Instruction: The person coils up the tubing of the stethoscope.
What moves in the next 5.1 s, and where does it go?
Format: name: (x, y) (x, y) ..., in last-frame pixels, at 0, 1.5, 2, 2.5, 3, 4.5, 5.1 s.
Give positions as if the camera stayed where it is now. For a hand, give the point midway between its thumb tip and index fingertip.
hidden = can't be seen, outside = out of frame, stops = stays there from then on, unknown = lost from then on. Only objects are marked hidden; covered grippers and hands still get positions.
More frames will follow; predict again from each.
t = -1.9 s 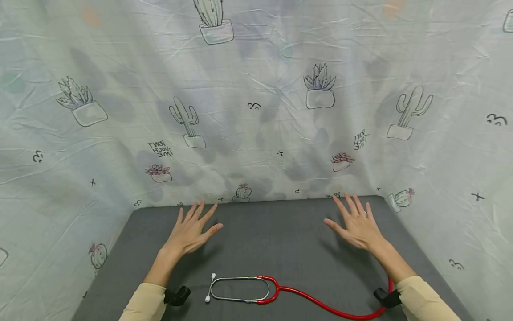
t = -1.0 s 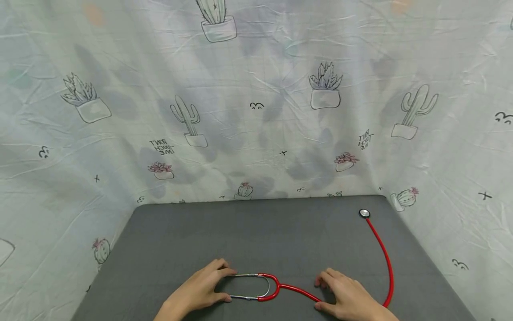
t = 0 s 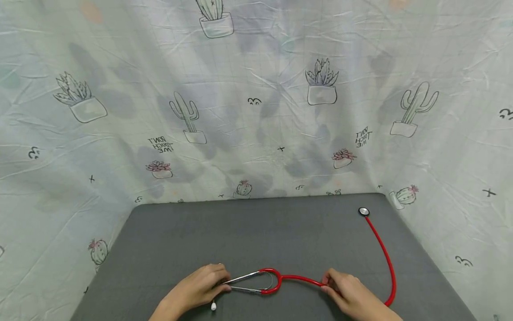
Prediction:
red stethoscope: (281, 278) (293, 271) (295, 262) (286, 246) (275, 227) (274, 251) (274, 245)
left hand: (228, 290) (259, 267) (260, 269) (254, 252) (247, 238) (247, 258) (246, 250)
right hand: (320, 291) (276, 265) (278, 244) (270, 238) (267, 250) (286, 230) (276, 209)

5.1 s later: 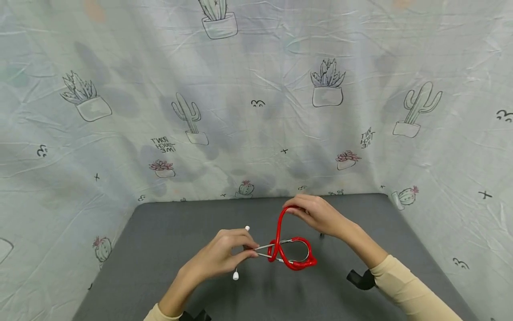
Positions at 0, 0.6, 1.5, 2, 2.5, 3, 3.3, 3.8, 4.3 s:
red stethoscope: (282, 251) (275, 234) (264, 226) (259, 223) (266, 238) (274, 250) (278, 253) (280, 251) (279, 243)
left hand: (255, 258) (248, 243) (237, 234) (235, 232) (240, 244) (250, 255) (253, 259) (254, 257) (253, 250)
right hand: (283, 214) (273, 234) (274, 266) (284, 279) (281, 249) (272, 233) (274, 225) (276, 224) (272, 228)

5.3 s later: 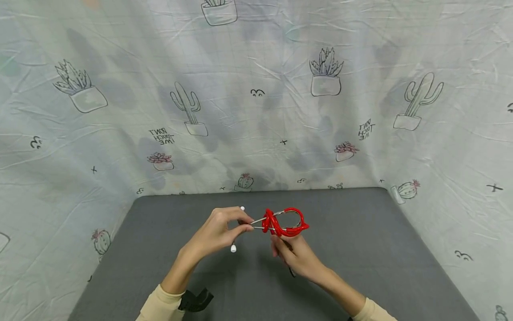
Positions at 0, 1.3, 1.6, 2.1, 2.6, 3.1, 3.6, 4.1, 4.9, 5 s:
red stethoscope: (276, 224) (268, 225) (275, 237) (276, 244) (273, 236) (274, 236) (271, 237) stops
left hand: (251, 230) (245, 233) (251, 243) (252, 250) (250, 242) stops
right hand: (270, 249) (277, 232) (279, 222) (282, 225) (286, 225) (281, 226) (278, 237) (275, 238) (271, 238) (270, 237)

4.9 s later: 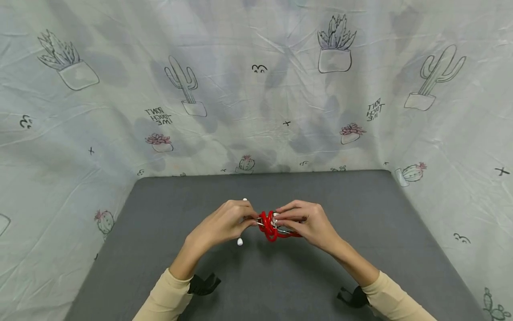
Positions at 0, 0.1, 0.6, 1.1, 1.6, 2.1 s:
right hand: (274, 225) (273, 224) (273, 222) (274, 220) (273, 221) (289, 213)

